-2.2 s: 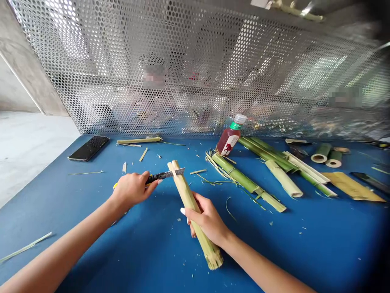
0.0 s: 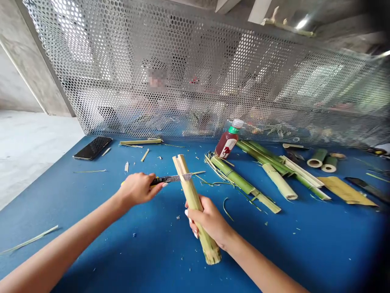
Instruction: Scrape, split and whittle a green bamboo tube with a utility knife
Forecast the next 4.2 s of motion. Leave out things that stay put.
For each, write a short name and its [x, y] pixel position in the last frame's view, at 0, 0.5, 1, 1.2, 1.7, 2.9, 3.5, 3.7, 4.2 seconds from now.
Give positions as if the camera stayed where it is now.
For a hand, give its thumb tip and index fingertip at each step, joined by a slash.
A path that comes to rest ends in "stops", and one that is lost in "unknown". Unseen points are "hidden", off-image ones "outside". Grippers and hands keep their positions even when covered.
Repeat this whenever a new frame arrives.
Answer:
pale peeled bamboo tube: [195, 208] [191, 201] [186, 215] [194, 203] [193, 205] [177, 218] [195, 206] [192, 205] [197, 202]
yellow and black utility knife: [157, 181] [148, 168] [87, 140] [150, 174] [102, 145] [105, 148] [156, 169] [100, 132] [166, 183]
left hand: [169, 188]/[155, 190] [152, 172]/[139, 183] [116, 141]/[109, 157] [157, 177]/[143, 187] [116, 139]/[102, 153] [126, 146]/[119, 164] [158, 168]/[145, 177] [113, 130]/[107, 147] [168, 177]/[153, 179]
right hand: [186, 212]/[188, 206] [184, 209]/[184, 196] [180, 220]/[180, 210] [186, 203]/[185, 199] [181, 221]/[183, 212] [181, 233]/[181, 224] [190, 223]/[190, 217] [185, 223]/[186, 217] [190, 224]/[189, 216]

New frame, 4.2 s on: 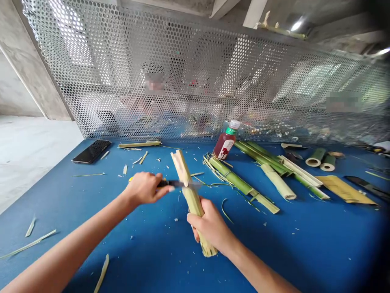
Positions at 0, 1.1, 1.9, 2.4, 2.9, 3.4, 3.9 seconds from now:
pale peeled bamboo tube: [193, 202] [210, 187] [205, 186] [194, 196] [193, 197] [192, 201] [193, 195]
yellow and black utility knife: [163, 183] [149, 159] [151, 176] [165, 189] [167, 194] [145, 165] [165, 177]
left hand: [164, 178]/[150, 179] [150, 159]/[150, 174] [151, 181]/[155, 171] [171, 188]/[159, 190] [182, 202]/[169, 204] [150, 169]/[138, 179] [162, 166]/[149, 171]
right hand: [186, 223]/[186, 216] [200, 190]/[203, 190] [196, 194]/[199, 192] [190, 214]/[191, 208] [189, 212]/[190, 208] [186, 217]/[188, 212] [190, 219]/[190, 211]

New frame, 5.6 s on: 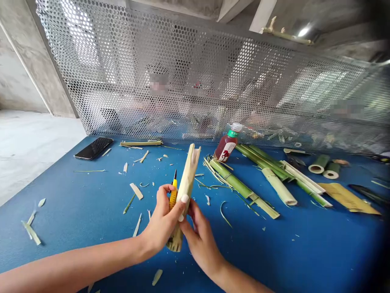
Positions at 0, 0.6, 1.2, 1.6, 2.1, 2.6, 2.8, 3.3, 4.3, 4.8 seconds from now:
pale peeled bamboo tube: [185, 195] [182, 203] [167, 192] [167, 194] [180, 203] [150, 198] [151, 204] [154, 205] [148, 232] [148, 235]
yellow and black utility knife: hidden [193, 186] [204, 182] [187, 196] [229, 172] [172, 193] [170, 194] [176, 193] [161, 224] [163, 234]
right hand: [179, 214]/[177, 193] [186, 196]/[179, 196] [200, 189]/[203, 191] [183, 197]/[191, 201] [223, 170]/[228, 177] [170, 196]/[179, 200] [168, 196]/[177, 202] [175, 194]/[183, 204] [158, 228]/[171, 225] [159, 244]/[176, 236]

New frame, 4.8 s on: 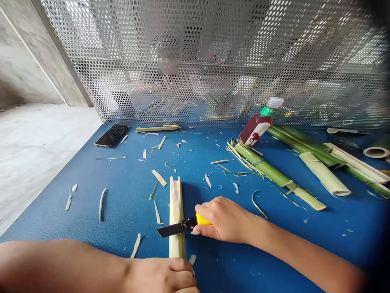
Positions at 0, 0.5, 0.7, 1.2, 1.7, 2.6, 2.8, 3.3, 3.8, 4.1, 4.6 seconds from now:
pale peeled bamboo tube: [176, 222] [177, 225] [178, 226] [185, 240] [182, 234] [165, 138] [160, 138] [126, 172] [138, 186] [107, 173] [169, 162]
yellow and black utility knife: [193, 222] [199, 220] [196, 223] [203, 186] [199, 221] [213, 153] [215, 151] [215, 163] outside [171, 271] [196, 181]
right hand: [192, 234]/[205, 224] [201, 218]/[216, 219] [194, 227]/[211, 231] [199, 186]/[212, 189] [198, 225]/[211, 227] [202, 144]/[201, 137] [203, 148]/[201, 143] [207, 157]/[209, 157] outside [185, 285]/[182, 269] [198, 189]/[203, 182]

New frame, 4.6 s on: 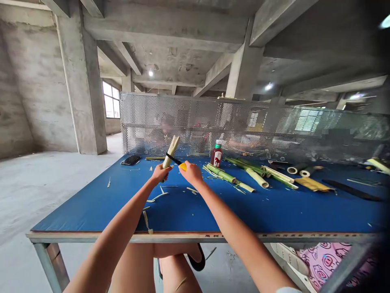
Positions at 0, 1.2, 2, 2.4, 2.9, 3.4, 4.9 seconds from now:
pale peeled bamboo tube: [169, 155] [170, 163] [190, 169] [168, 163] [174, 163] stops
yellow and black utility knife: [181, 164] [179, 164] [212, 153] [180, 165] [191, 155] [194, 159] [192, 154]
left hand: [173, 168]/[169, 169] [175, 171]/[171, 171] [184, 182]/[181, 180] [173, 172]/[167, 173] [178, 174]/[174, 174] [178, 180]/[174, 179] [177, 177]/[174, 177]
right hand: [181, 166]/[185, 167] [176, 163]/[184, 166] [208, 151]/[209, 160] [176, 166]/[184, 169] [188, 156]/[196, 161] [195, 158]/[202, 164] [186, 155]/[195, 158]

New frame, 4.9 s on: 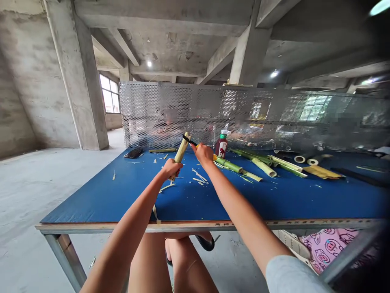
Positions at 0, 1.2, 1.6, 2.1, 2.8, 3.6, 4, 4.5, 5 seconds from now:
pale peeled bamboo tube: [180, 155] [173, 156] [170, 154] [174, 155] [179, 157] [189, 156] [191, 155] [188, 154] [187, 160]
yellow and black utility knife: [196, 144] [186, 155] [235, 130] [183, 160] [175, 155] [175, 158] [175, 153] [173, 149] [155, 120]
left hand: [182, 167]/[179, 168] [176, 170]/[173, 169] [174, 166]/[170, 166] unknown
right hand: [190, 146]/[199, 149] [185, 155]/[193, 156] [228, 129]/[228, 136] [184, 144]/[182, 153] [190, 149]/[188, 151] [184, 159]/[185, 156] [186, 158]/[187, 156] [185, 159]/[186, 160] [180, 163]/[182, 163]

